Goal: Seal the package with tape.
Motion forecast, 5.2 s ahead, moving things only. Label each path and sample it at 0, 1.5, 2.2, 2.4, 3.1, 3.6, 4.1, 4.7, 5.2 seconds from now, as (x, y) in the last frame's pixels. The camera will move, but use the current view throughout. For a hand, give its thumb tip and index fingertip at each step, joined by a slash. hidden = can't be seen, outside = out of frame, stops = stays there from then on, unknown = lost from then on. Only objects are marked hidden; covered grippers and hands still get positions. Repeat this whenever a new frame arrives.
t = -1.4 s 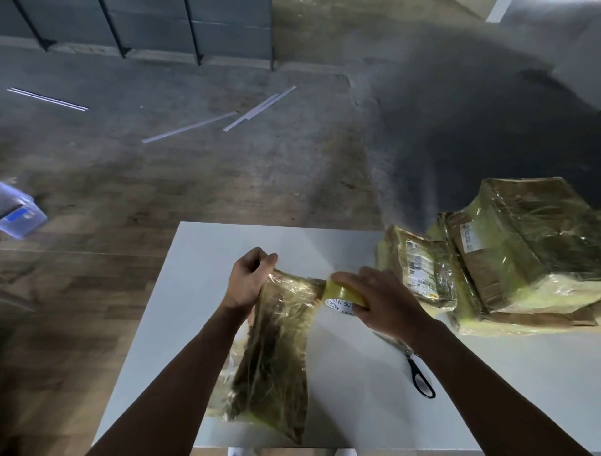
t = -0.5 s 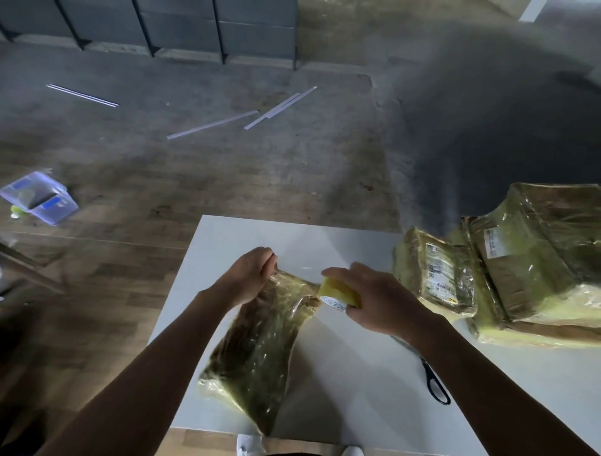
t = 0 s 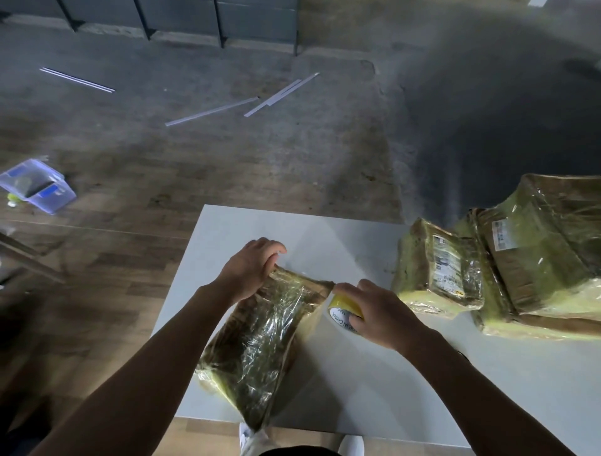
tape-wrapped cardboard package: (260, 343) (285, 346) (293, 351) (286, 349) (281, 352) (294, 355) (292, 342) (293, 332) (274, 326)
yellow tape roll: (346, 312) (367, 301) (372, 289) (358, 292) (361, 307) (375, 304) (369, 321) (383, 269) (338, 265)
left hand: (274, 255)/(283, 252) (317, 289)/(330, 252) (293, 284)/(301, 254) (280, 284)/(291, 258) (273, 288)/(285, 255) (340, 317)/(337, 276) (351, 320)/(336, 292) (306, 261)/(312, 239) (295, 247)/(295, 237)
right hand: (346, 312)/(331, 287) (357, 313)/(364, 272) (373, 300)/(362, 269) (356, 302)/(344, 272) (363, 305)/(346, 286) (367, 317)/(358, 284) (355, 328)/(348, 299) (368, 290)/(363, 246) (333, 277)/(322, 241)

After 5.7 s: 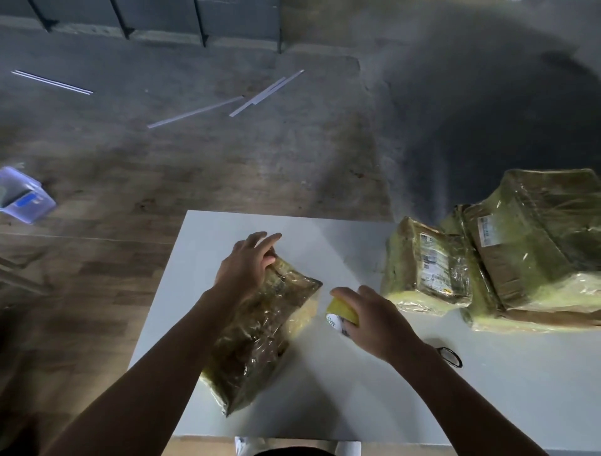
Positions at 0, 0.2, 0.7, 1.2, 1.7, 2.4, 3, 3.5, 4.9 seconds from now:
tape-wrapped cardboard package: (258, 329) (258, 332) (261, 340) (261, 339) (251, 319) (258, 336) (265, 339) stops
yellow tape roll: (341, 316) (333, 315) (332, 313) (351, 334) (342, 328) (358, 335) (358, 335) (358, 335) (350, 335)
black-handled scissors: (443, 354) (443, 354) (443, 354) (443, 354) (443, 354) (443, 354) (424, 351) (392, 344) (392, 309)
left hand: (270, 255)/(278, 236) (268, 261)/(282, 245) (321, 285)/(315, 284) (328, 282)/(309, 282) (325, 283)/(317, 279) (327, 295)/(344, 257) (382, 337)/(387, 332) (371, 359)/(376, 363) (341, 332)/(345, 337)
right hand: (339, 316)/(330, 285) (333, 318)/(324, 287) (323, 319)/(321, 286) (341, 337)/(340, 309) (331, 334)/(342, 297) (389, 343)/(393, 320) (427, 368)/(425, 350) (394, 365)/(395, 354) (397, 312)/(400, 315)

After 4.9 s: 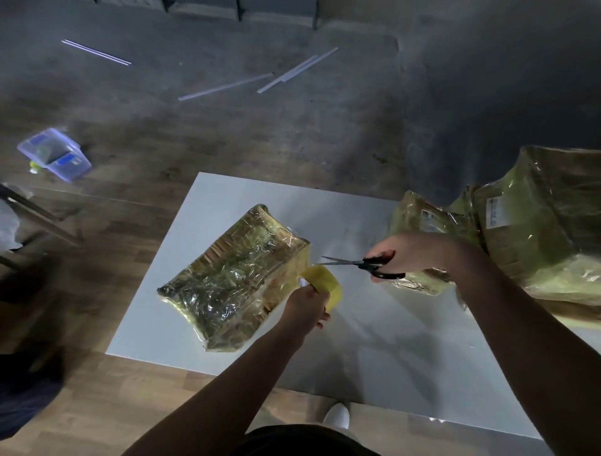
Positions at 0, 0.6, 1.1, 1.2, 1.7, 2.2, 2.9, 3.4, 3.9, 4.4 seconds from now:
yellow tape roll: (321, 287) (326, 290) (327, 297) (329, 297) (331, 298) (331, 298) (341, 314) (334, 317) (343, 322) (342, 329)
black-handled scissors: (364, 265) (350, 257) (359, 252) (360, 256) (352, 260) (349, 260) (351, 264) (358, 274) (370, 302) (368, 309)
left hand: (323, 293)/(327, 299) (328, 301)/(333, 303) (327, 309)/(332, 313) (329, 307)/(335, 311) (330, 307)/(337, 310) (329, 307)/(333, 311) (333, 317)/(339, 322) (328, 317)/(332, 322) (324, 312)/(331, 320) (324, 325)/(322, 326)
right hand: (376, 275)/(378, 278) (358, 266)/(351, 258) (368, 264)/(357, 255) (368, 269)/(357, 260) (360, 271)/(348, 264) (361, 267)/(352, 261) (360, 277)/(350, 265) (358, 292)/(367, 268) (371, 309)/(380, 307) (379, 329)/(379, 320)

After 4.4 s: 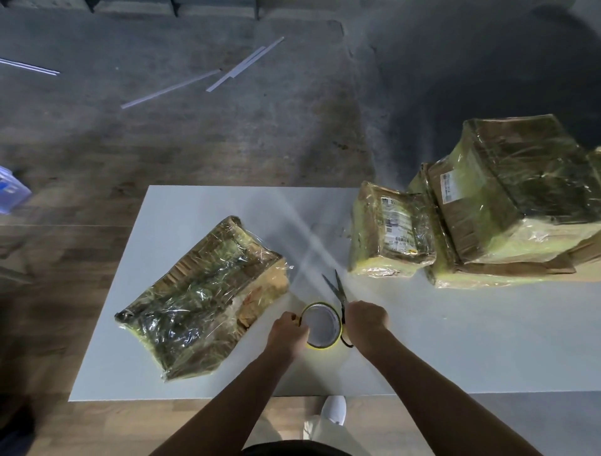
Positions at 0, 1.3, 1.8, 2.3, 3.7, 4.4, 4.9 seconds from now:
tape-wrapped cardboard package: (205, 300) (193, 288) (188, 299) (203, 305) (193, 273) (206, 267) (199, 268)
yellow tape roll: (320, 325) (310, 335) stops
black-handled scissors: (343, 301) (172, 330) stops
left hand: (302, 325)/(301, 326) (245, 283)/(238, 248) (238, 263)/(241, 254) (248, 242)/(254, 229) (169, 204)/(185, 225) (167, 195)/(181, 211) (171, 192)/(188, 213)
right hand: (357, 319)/(356, 309) (283, 268)/(275, 250) (248, 244)/(260, 259) (255, 242)/(265, 260) (255, 198)/(256, 199) (255, 239)/(242, 242) (220, 266)/(226, 279)

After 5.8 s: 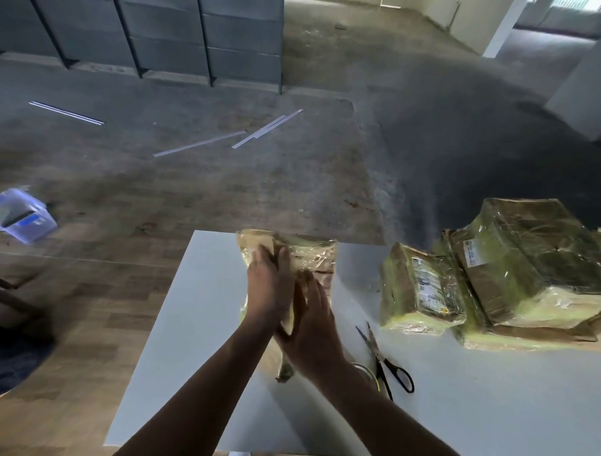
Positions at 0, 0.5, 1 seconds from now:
tape-wrapped cardboard package: (286, 293) (318, 281) (338, 259)
left hand: (281, 246)/(279, 255) (287, 300)/(282, 304) (304, 267)/(310, 282)
right hand: (274, 312)/(299, 276) (342, 287)/(346, 281) (355, 269)/(376, 247)

